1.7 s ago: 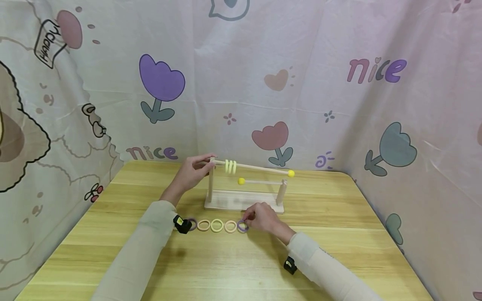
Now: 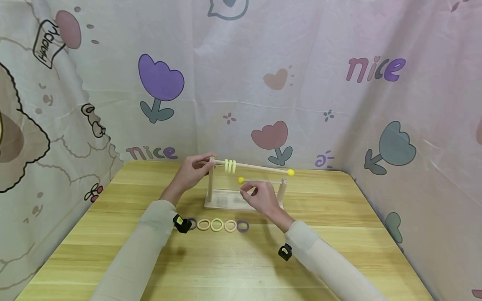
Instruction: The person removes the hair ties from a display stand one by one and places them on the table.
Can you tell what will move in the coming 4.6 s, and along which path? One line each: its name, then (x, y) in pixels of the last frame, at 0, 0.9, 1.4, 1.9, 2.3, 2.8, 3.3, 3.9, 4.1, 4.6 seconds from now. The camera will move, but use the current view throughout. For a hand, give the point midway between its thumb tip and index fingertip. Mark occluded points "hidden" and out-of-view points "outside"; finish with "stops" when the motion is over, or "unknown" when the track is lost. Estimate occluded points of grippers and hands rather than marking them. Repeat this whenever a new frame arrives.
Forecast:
pale yellow hair tie: (234, 166) (234, 166) (234, 166) (235, 167) (236, 167) (239, 168) (242, 168) (248, 169) (250, 170) (256, 170)
right hand: (236, 193) (230, 174) (229, 173) (231, 173) (233, 173) (237, 173) (240, 173) (247, 174) (249, 175) (255, 175)

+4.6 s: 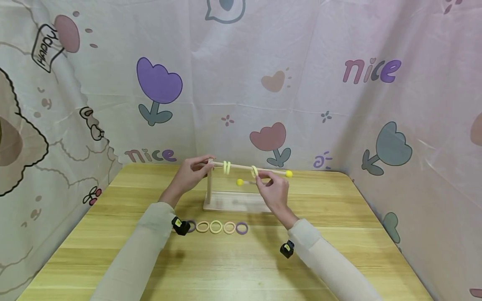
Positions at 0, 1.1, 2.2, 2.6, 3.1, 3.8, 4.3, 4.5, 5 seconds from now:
pale yellow hair tie: (255, 171) (268, 172) (277, 173) (281, 174) (287, 173) (293, 172) (298, 173) (299, 174) (296, 177)
right hand: (253, 176) (267, 176) (276, 177) (280, 178) (286, 178) (293, 177) (299, 178) (300, 179) (297, 181)

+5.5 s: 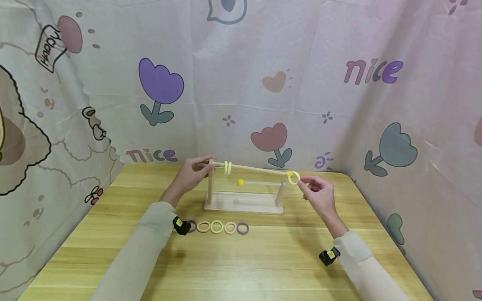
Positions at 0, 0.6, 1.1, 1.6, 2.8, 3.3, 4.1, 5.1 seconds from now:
pale yellow hair tie: (294, 178) (281, 187) (271, 201) (264, 212) (256, 226) stops
right hand: (295, 182) (283, 192) (273, 204) (265, 214) (256, 227) (255, 228) (256, 227) (244, 187)

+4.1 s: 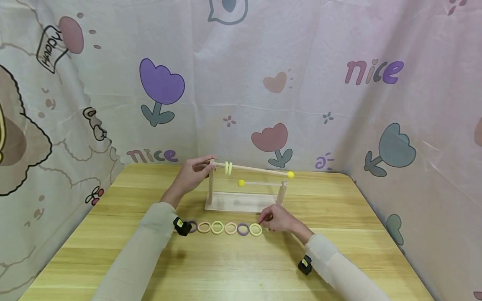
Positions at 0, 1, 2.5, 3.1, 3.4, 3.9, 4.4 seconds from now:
pale yellow hair tie: (230, 168) (230, 168) (230, 168) (231, 168) (237, 169) (247, 170) (257, 171)
right hand: (256, 227) (245, 187) (226, 174) (229, 172) (235, 173) (247, 173) (256, 174)

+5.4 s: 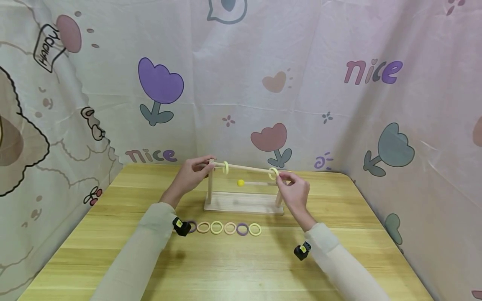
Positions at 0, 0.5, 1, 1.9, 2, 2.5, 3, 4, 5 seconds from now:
pale yellow hair tie: (273, 174) (280, 175) (287, 175) (296, 177) (297, 178) (294, 184) (283, 195) (271, 221) (267, 227)
right hand: (274, 176) (280, 178) (288, 178) (299, 180) (300, 181) (297, 186) (285, 195) (272, 220) (267, 226)

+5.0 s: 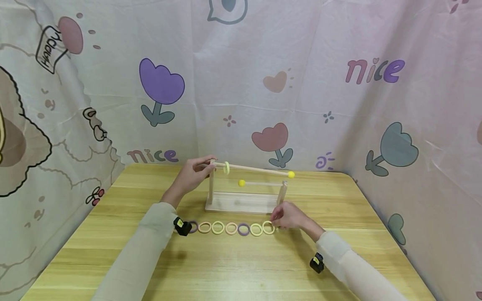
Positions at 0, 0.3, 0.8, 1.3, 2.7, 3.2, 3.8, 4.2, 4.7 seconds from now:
pale yellow hair tie: (227, 168) (227, 168) (227, 168) (227, 168) (227, 168) (227, 168) (231, 170) (244, 171) (252, 172)
right hand: (269, 226) (269, 227) (269, 228) (268, 222) (227, 172) (223, 170) (230, 172) (243, 173) (252, 173)

